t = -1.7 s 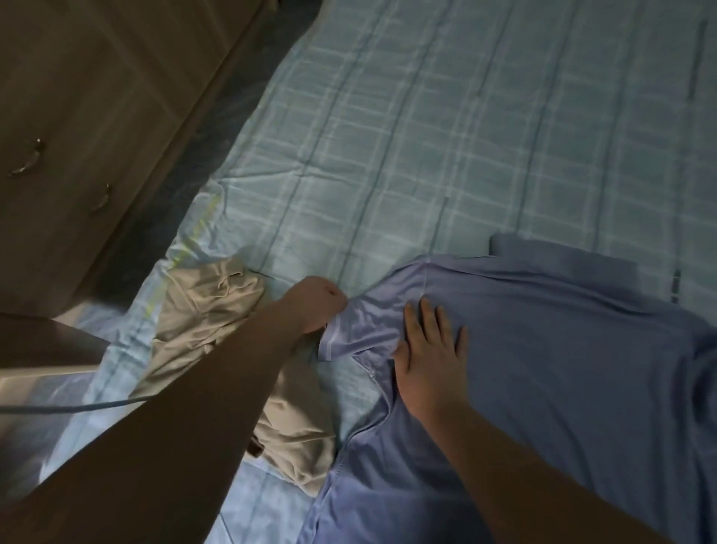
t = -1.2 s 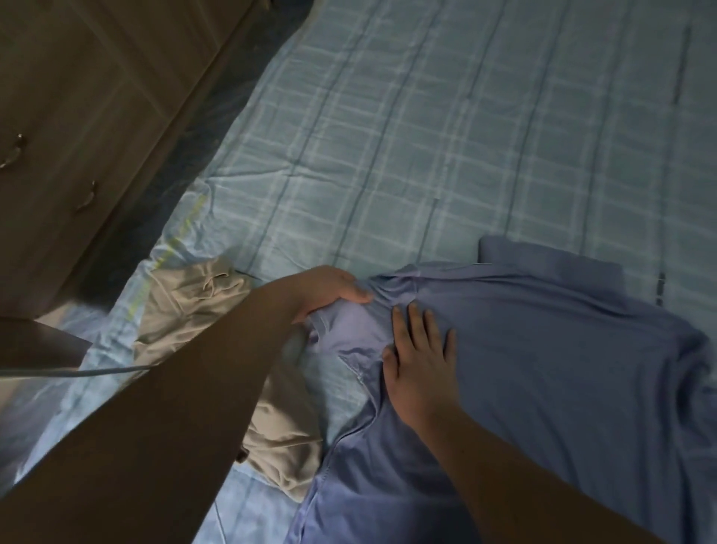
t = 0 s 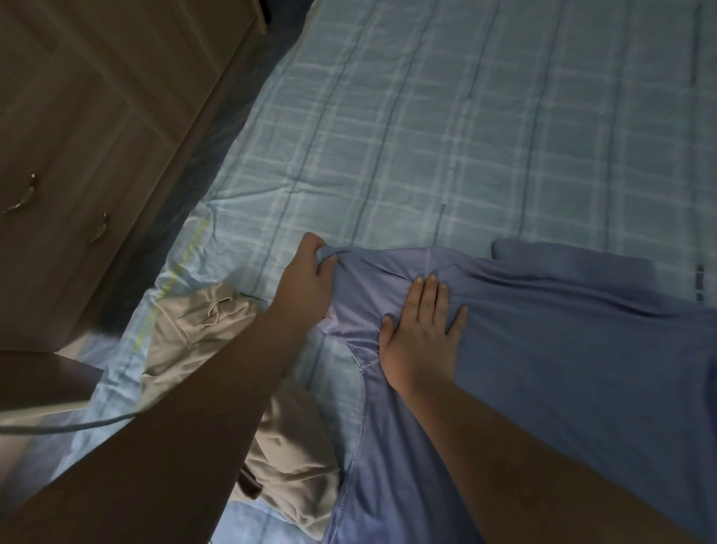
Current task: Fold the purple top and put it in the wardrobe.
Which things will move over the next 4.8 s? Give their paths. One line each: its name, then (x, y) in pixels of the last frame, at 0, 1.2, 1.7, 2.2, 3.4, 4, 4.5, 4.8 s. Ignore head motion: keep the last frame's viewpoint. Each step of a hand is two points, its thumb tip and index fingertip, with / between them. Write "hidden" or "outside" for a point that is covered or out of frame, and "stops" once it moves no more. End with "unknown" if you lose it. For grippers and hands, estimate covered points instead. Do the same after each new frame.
purple polo top: (555, 432) (582, 505) (593, 462) (613, 468) (542, 492) (542, 492) (544, 459) (537, 460)
left hand: (330, 254)/(325, 257) (630, 388)/(658, 379) outside outside (573, 386)/(559, 339) (536, 321)/(527, 290) (548, 297)/(526, 257) (511, 271)/(516, 272)
right hand: (391, 316)/(423, 284) (701, 440)/(714, 396) outside outside (703, 429)/(712, 397) (644, 359)/(648, 333) (631, 321)/(624, 285) (643, 318)/(628, 294)

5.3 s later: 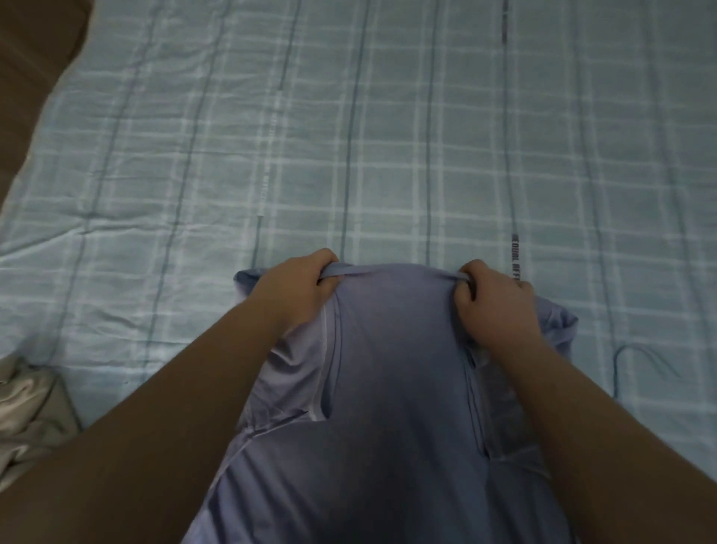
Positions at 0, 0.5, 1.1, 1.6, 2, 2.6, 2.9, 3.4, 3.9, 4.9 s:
purple polo top: (392, 460) (394, 462) outside outside outside outside outside outside outside outside
left hand: (338, 271)/(332, 274) (320, 296)/(326, 281) outside/(269, 487) outside outside outside outside outside outside outside
right hand: (465, 279)/(464, 281) (475, 354)/(462, 292) outside/(522, 499) outside outside outside outside outside outside outside

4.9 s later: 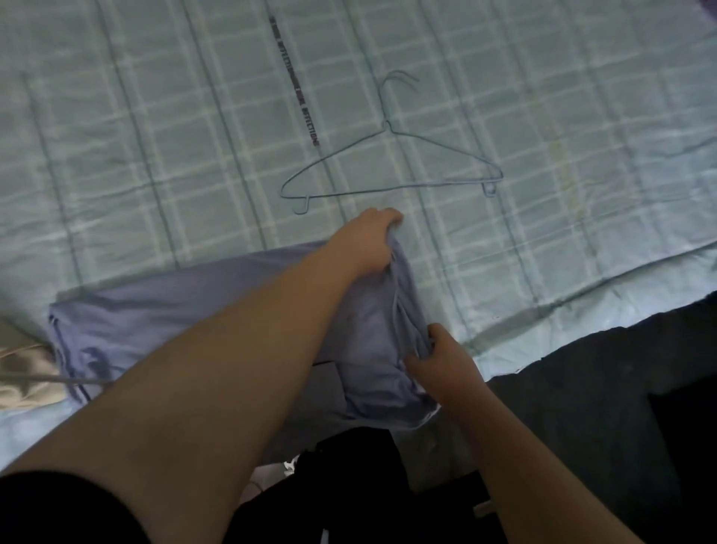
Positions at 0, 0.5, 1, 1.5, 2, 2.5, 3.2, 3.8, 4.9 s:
purple polo top: (325, 337) (165, 396) (129, 393) (93, 408) (156, 385) (157, 391) (148, 396) outside hidden
left hand: (387, 244)/(397, 220) (151, 262)/(154, 251) outside/(18, 323) (7, 357)/(49, 330) (146, 409)/(139, 365) (68, 427)/(33, 413) (62, 421)/(88, 399) outside unknown
right hand: (406, 356)/(422, 349) (251, 416)/(242, 389) (56, 478)/(55, 457) outside (192, 425)/(203, 378) (233, 371)/(259, 342) (218, 375)/(220, 373) (120, 448)/(69, 387) unknown

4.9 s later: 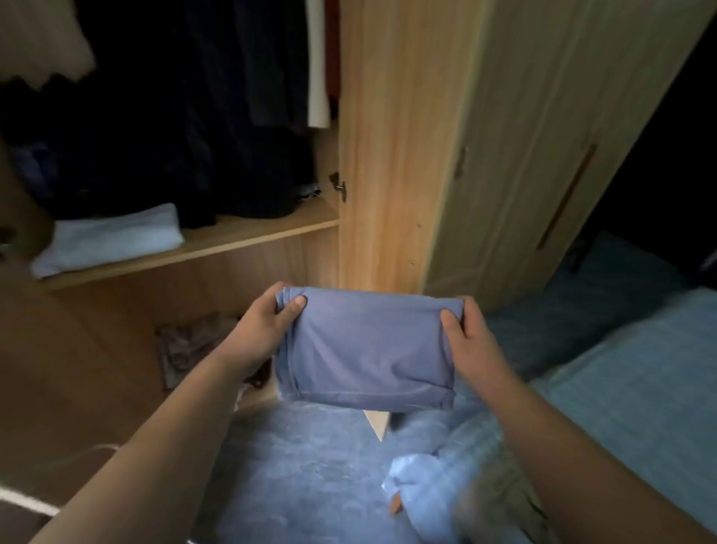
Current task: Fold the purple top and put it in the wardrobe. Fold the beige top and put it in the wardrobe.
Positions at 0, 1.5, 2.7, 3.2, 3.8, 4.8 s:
purple polo top: (367, 348) (113, 214) (113, 217) (113, 216) (113, 216) hidden
left hand: (304, 296)/(305, 304) (48, 187)/(45, 196) (101, 209)/(103, 206) (104, 207)/(102, 202) (235, 231)/(227, 214) (432, 367)/(440, 333)
right hand: (444, 312)/(446, 313) (159, 190)/(167, 197) (129, 222)/(136, 212) (142, 214)/(144, 200) (269, 238)/(268, 219) (498, 438)/(526, 409)

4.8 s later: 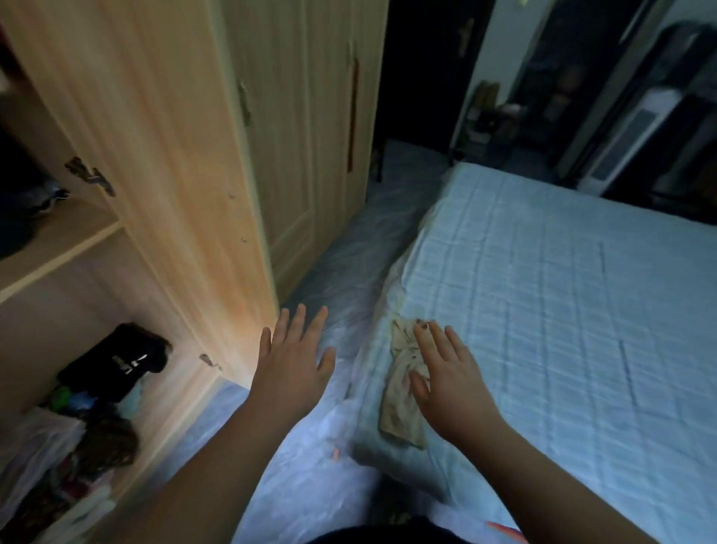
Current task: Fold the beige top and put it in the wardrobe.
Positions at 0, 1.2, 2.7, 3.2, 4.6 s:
beige long-sleeved top: (403, 381) (425, 361) (659, 348) outside outside
left hand: (331, 343)/(322, 304) (418, 400)/(399, 393) (630, 299)/(628, 301) (669, 276)/(671, 281) (704, 61)/outside
right hand: (414, 372)/(421, 331) (452, 399)/(441, 377) outside outside outside

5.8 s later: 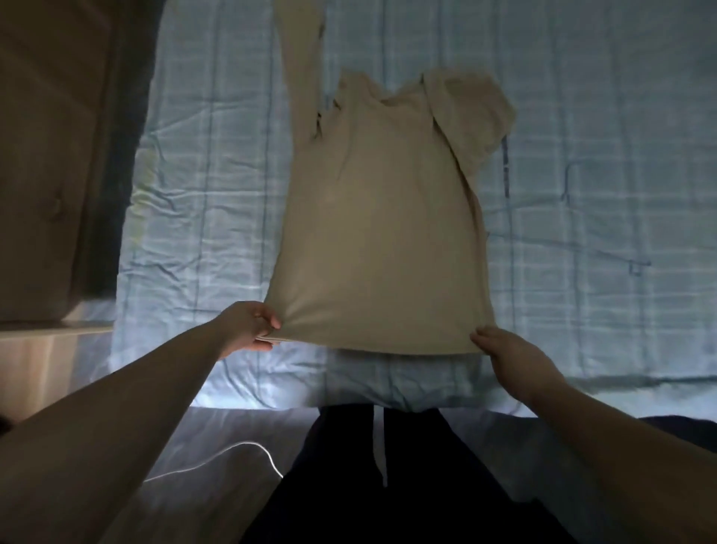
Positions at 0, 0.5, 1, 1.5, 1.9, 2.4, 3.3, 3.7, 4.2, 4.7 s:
beige long-sleeved top: (383, 219) (379, 241) (403, 238) (395, 213) (391, 198) (416, 201) (483, 187) (499, 188) (495, 186) (512, 181)
left hand: (266, 329)/(276, 327) (267, 358)/(275, 358) (372, 225)/(392, 211) (412, 165)/(416, 146) (457, 165)/(462, 145) (529, 201)/(537, 174) (586, 185)/(576, 165) (611, 208)/(598, 196) (583, 194)/(580, 192) (594, 183)/(593, 180)
right hand: (499, 352)/(473, 332) (481, 349)/(467, 346) (477, 222)/(474, 207) (430, 134)/(443, 115) (551, 155)/(543, 160) (554, 207)/(571, 190) (703, 187)/(695, 197) (714, 251)/(703, 245) (696, 259)/(689, 260) outside

